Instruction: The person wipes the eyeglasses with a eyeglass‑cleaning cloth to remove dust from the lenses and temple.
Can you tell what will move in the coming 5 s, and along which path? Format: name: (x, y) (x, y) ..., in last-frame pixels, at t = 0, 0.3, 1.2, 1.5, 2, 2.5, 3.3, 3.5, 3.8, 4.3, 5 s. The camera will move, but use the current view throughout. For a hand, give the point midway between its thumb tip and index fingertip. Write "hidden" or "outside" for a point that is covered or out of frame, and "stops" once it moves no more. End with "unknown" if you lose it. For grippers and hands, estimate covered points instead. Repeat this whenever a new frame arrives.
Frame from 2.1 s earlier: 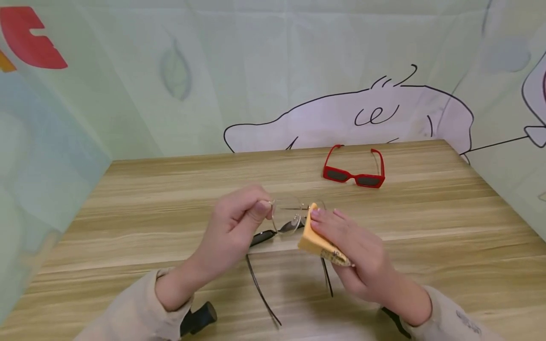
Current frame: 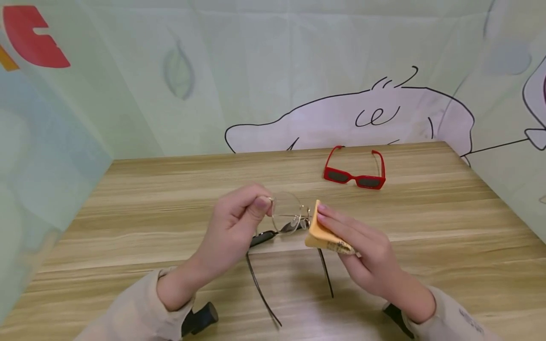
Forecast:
gold wire-frame eyeglasses: (300, 216) (299, 215) (296, 210) (297, 214) (290, 205) (295, 212) (291, 203) (295, 205) (298, 203) (304, 203) (304, 206)
yellow cleaning cloth: (323, 234) (319, 237) (339, 236) (315, 236) (319, 235) (312, 241) (319, 234) (317, 233) (318, 230) (336, 222) (339, 218)
left hand: (261, 205) (263, 205) (253, 199) (263, 204) (250, 191) (260, 201) (246, 191) (247, 191) (248, 190) (259, 199) (261, 198)
right hand: (315, 229) (309, 234) (331, 235) (306, 234) (309, 231) (301, 239) (308, 227) (305, 228) (312, 219) (326, 213) (325, 214)

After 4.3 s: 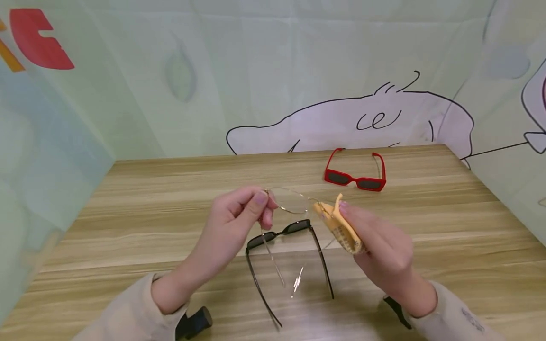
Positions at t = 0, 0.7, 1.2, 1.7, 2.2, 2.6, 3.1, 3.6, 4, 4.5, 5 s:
gold wire-frame eyeglasses: (307, 207) (307, 210) (305, 223) (288, 248) (303, 264) (297, 274) (292, 278) (297, 280) (307, 269) (312, 272) (303, 275)
yellow cleaning cloth: (339, 225) (340, 221) (339, 230) (342, 231) (293, 242) (284, 250) (281, 256) (283, 255) (294, 255) (287, 250) (295, 266)
left hand: (263, 203) (265, 202) (262, 207) (257, 200) (274, 204) (276, 201) (280, 208) (278, 207) (271, 198) (276, 202) (275, 207)
right hand: (329, 217) (327, 217) (320, 223) (324, 225) (288, 237) (277, 253) (274, 257) (272, 249) (288, 250) (285, 245) (290, 265)

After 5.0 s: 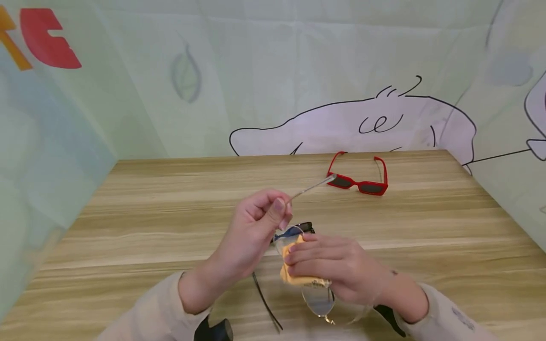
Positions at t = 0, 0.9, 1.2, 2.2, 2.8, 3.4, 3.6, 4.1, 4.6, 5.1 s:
gold wire-frame eyeglasses: (305, 275) (303, 270) (302, 247) (283, 244) (283, 245) (280, 241) (281, 238) (274, 247) stops
yellow cleaning cloth: (297, 266) (303, 255) (332, 244) (307, 271) (305, 273) (295, 269) (301, 258) (294, 280) (291, 276) (288, 284)
left hand: (278, 206) (276, 204) (265, 192) (249, 177) (250, 176) (254, 177) (249, 177) (248, 177) (253, 179) (255, 179)
right hand: (292, 265) (295, 249) (321, 239) (308, 263) (302, 264) (296, 259) (302, 250) (290, 278) (289, 267) (282, 278)

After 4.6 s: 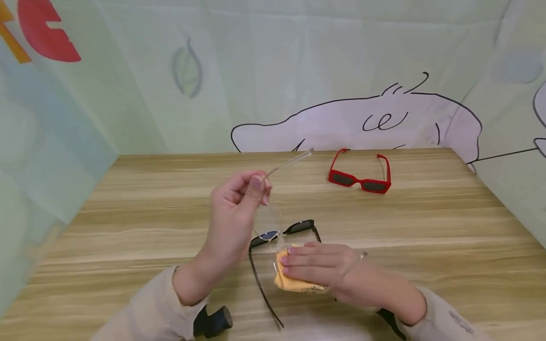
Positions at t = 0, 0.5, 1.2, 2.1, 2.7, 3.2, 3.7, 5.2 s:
gold wire-frame eyeglasses: (278, 245) (275, 248) (276, 245) (270, 245) (271, 247) (277, 235) (291, 216) (300, 232)
yellow cleaning cloth: (293, 276) (290, 284) (300, 277) (285, 278) (284, 284) (326, 264) (347, 217) (349, 211)
left hand: (256, 180) (258, 179) (255, 172) (265, 175) (265, 171) (251, 166) (256, 173) (275, 195)
right hand: (291, 267) (284, 278) (299, 268) (281, 273) (278, 274) (308, 257) (330, 216) (332, 197)

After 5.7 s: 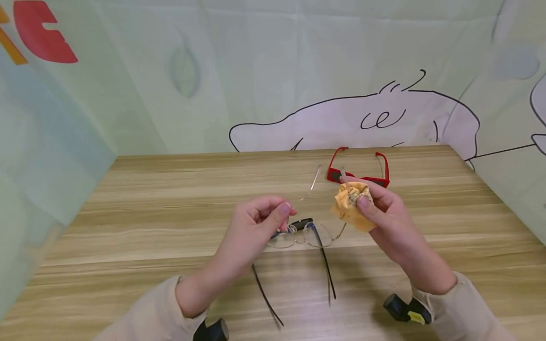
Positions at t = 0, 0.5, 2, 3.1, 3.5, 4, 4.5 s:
gold wire-frame eyeglasses: (301, 233) (302, 234) (309, 226) (305, 212) (298, 205) (309, 189) (363, 232)
yellow cleaning cloth: (353, 205) (363, 202) (375, 189) (339, 209) (355, 206) (400, 196) (413, 200)
left hand: (283, 209) (287, 218) (292, 205) (307, 233) (303, 241) (302, 228) (329, 249)
right hand: (338, 189) (346, 185) (369, 173) (322, 193) (335, 192) (380, 183) (394, 186)

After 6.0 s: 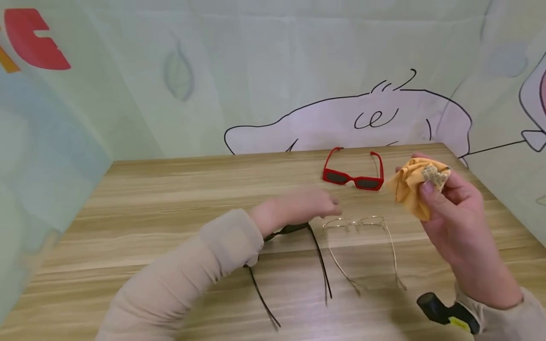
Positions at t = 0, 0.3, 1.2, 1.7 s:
red sunglasses: (352, 178) (352, 178) (348, 180) (333, 181)
left hand: (315, 213) (311, 184) (306, 176) (294, 192)
right hand: (405, 174) (412, 167) (419, 174) (411, 177)

